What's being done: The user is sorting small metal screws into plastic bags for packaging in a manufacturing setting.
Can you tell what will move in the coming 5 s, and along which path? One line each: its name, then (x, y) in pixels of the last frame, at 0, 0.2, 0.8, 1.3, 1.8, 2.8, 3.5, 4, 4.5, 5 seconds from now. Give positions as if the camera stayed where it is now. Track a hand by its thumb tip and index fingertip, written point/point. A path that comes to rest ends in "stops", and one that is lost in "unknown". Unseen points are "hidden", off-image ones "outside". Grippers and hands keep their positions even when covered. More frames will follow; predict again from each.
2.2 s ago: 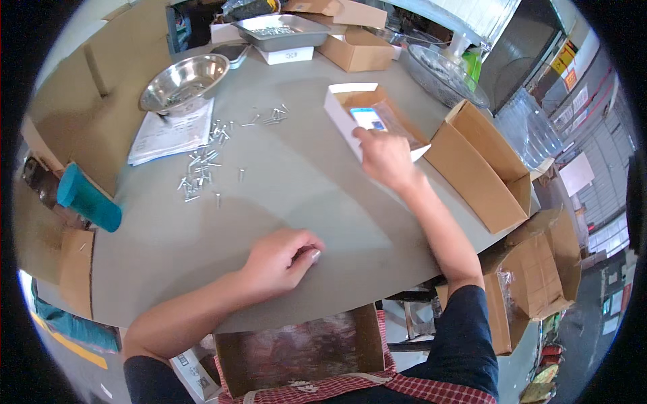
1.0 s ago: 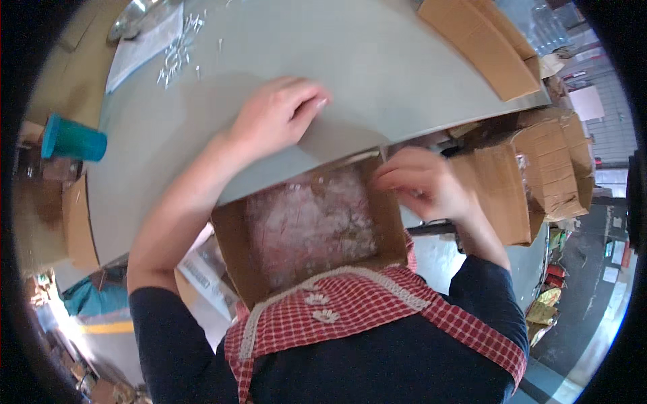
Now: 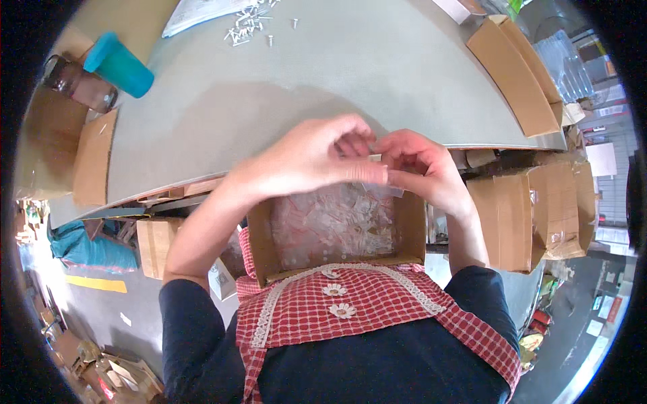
small clear plastic bag: (382, 170) (352, 171) (283, 63) (273, 56) (265, 48) (294, 59) (291, 60) (306, 45) (284, 71) (309, 87)
left hand: (374, 168)/(372, 144) (345, 154)/(346, 152) (274, 61)/(277, 59) (266, 41)/(252, 51) (261, 47)/(263, 42) (297, 63)/(288, 55) (294, 64)/(283, 55) (299, 65)/(293, 53) (283, 55)/(282, 59) (305, 69)/(303, 76)
right hand: (387, 177)/(378, 148) (373, 177)/(363, 152) (318, 24)/(328, 22) (306, 40)/(297, 33) (291, 23)/(298, 19) (301, 35)/(298, 27) (305, 45)/(286, 39) (322, 39)/(317, 30) (296, 51)/(296, 52) (325, 71)/(328, 82)

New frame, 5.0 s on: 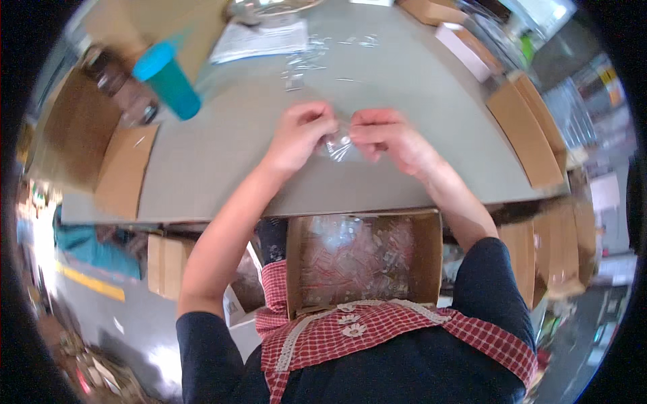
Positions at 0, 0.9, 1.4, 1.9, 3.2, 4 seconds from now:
small clear plastic bag: hidden hidden (368, 228) (261, 93) (268, 70) (283, 71)
pile of small metal screws: (306, 63) (306, 63) (306, 63) (290, 63) (349, 64) (352, 76)
left hand: (335, 127)/(333, 133) (369, 240)/(363, 239) (357, 221)/(364, 228) (257, 84)/(263, 77) (265, 62)/(269, 64) (277, 61)/(280, 58)
right hand: (354, 132)/(354, 141) (463, 200)/(464, 187) (384, 228)/(388, 219) (286, 105)/(289, 79) (304, 60)/(306, 55) (344, 108)/(331, 75)

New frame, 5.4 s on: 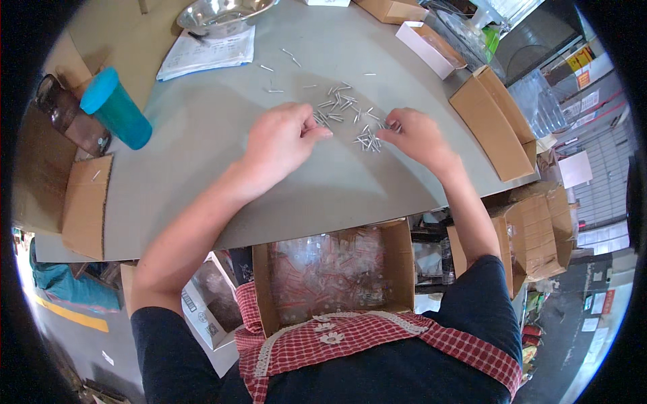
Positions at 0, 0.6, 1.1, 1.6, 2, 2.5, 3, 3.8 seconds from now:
small clear plastic bag: (319, 129) (324, 132) (330, 139) (333, 143) (334, 138) (345, 141) (337, 159) (419, 191)
left hand: (323, 132)/(306, 131) (331, 135)/(311, 131) (329, 146)/(324, 136) (332, 147)/(330, 137) (338, 150)/(333, 133) (342, 154)/(342, 134) (337, 141)/(337, 140) (377, 221)/(371, 225)
right hand: (390, 131)/(392, 124) (407, 137)/(408, 136) (402, 127)/(406, 126) (394, 131)/(395, 127) (348, 136)/(347, 124) (360, 143)/(360, 137) (351, 144)/(350, 140) (440, 192)/(434, 194)

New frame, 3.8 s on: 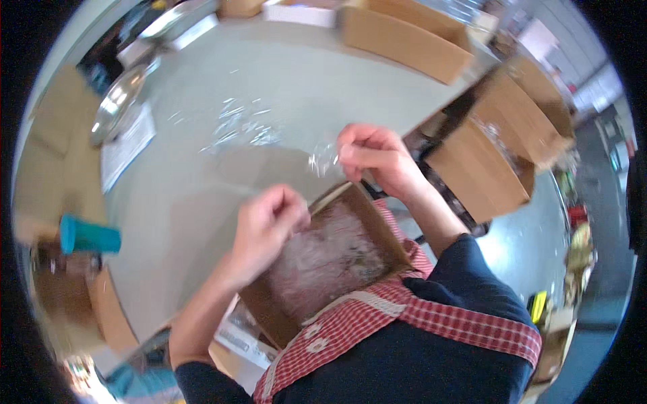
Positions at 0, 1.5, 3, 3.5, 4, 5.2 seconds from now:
small clear plastic bag: hidden (322, 248) (249, 206) (267, 194) (275, 181) (279, 183)
left hand: (302, 210)/(302, 216) (324, 247)/(333, 253) (243, 198)/(237, 207) (277, 190)/(259, 195) (287, 188)/(267, 180) (292, 188)/(269, 182)
right hand: (345, 146)/(344, 151) (331, 239)/(319, 228) (306, 121)/(306, 118) (295, 144)/(289, 140) (305, 129)/(295, 117) (292, 171)/(280, 168)

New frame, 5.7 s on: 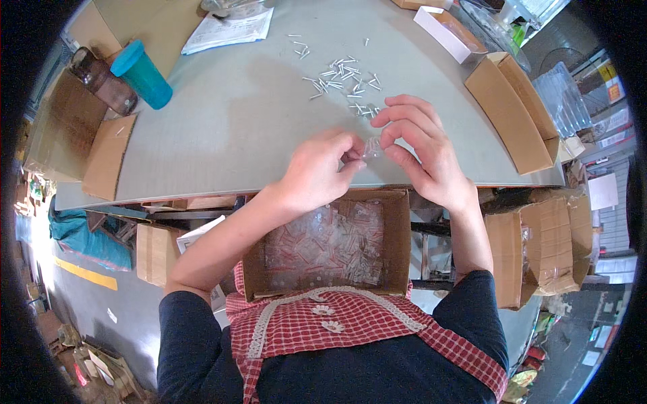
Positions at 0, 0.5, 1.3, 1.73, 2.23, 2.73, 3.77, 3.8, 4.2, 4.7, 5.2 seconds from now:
small clear plastic bag: (371, 149) (381, 152) (407, 207) hidden hidden hidden hidden hidden hidden hidden hidden
small clear plastic bag: hidden hidden hidden hidden (355, 222) (363, 194) (340, 154) (339, 152) (331, 142) (337, 141) (342, 144)
left hand: (362, 165)/(356, 150) (369, 153)/(371, 139) (406, 189)/(401, 194) (342, 224)/(338, 214) (353, 210)/(358, 223) (349, 191)/(349, 177) (338, 152)/(344, 145) (338, 150)/(343, 144) (332, 141)/(319, 141) (343, 141)/(328, 138) (345, 149)/(338, 138)
right hand: (391, 151)/(394, 144) (394, 141)/(394, 137) (427, 202)/(423, 207) (499, 228)/(500, 220) (386, 216)/(383, 190) (379, 194)/(376, 182) (375, 114)/(373, 108) (374, 114)/(372, 108) (378, 115)/(378, 109) (382, 120)/(382, 115) (386, 154)/(391, 151)

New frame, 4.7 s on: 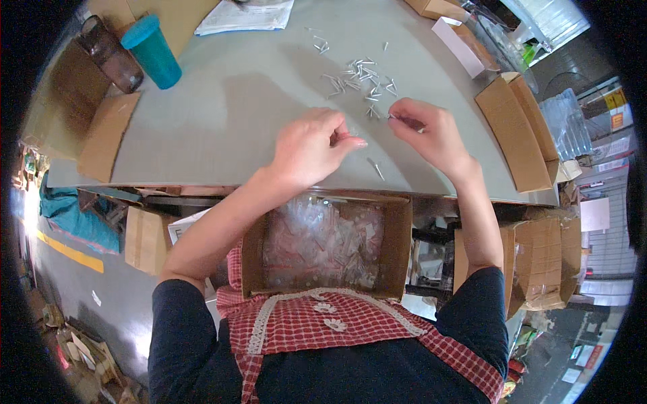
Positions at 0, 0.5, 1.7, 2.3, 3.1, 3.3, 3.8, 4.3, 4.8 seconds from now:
small clear plastic bag: (349, 141) (354, 145) (359, 143) (365, 136) (361, 137) (365, 139) (371, 153) (392, 134) (395, 178)
left hand: (355, 143)/(339, 138) (356, 151)/(351, 139) (368, 158)/(359, 138) (364, 149)/(364, 134) (362, 146)/(358, 136) (364, 146)/(361, 136) (363, 161)/(364, 159) (374, 139)/(376, 126) (404, 160)/(400, 160)
right hand: (396, 126)/(396, 120) (395, 159)/(401, 157) (380, 148)/(380, 140) (382, 123)/(377, 111) (373, 136)/(367, 125) (381, 137)/(377, 123) (393, 148)/(396, 145) (414, 134)/(417, 131) (414, 172)/(411, 167)

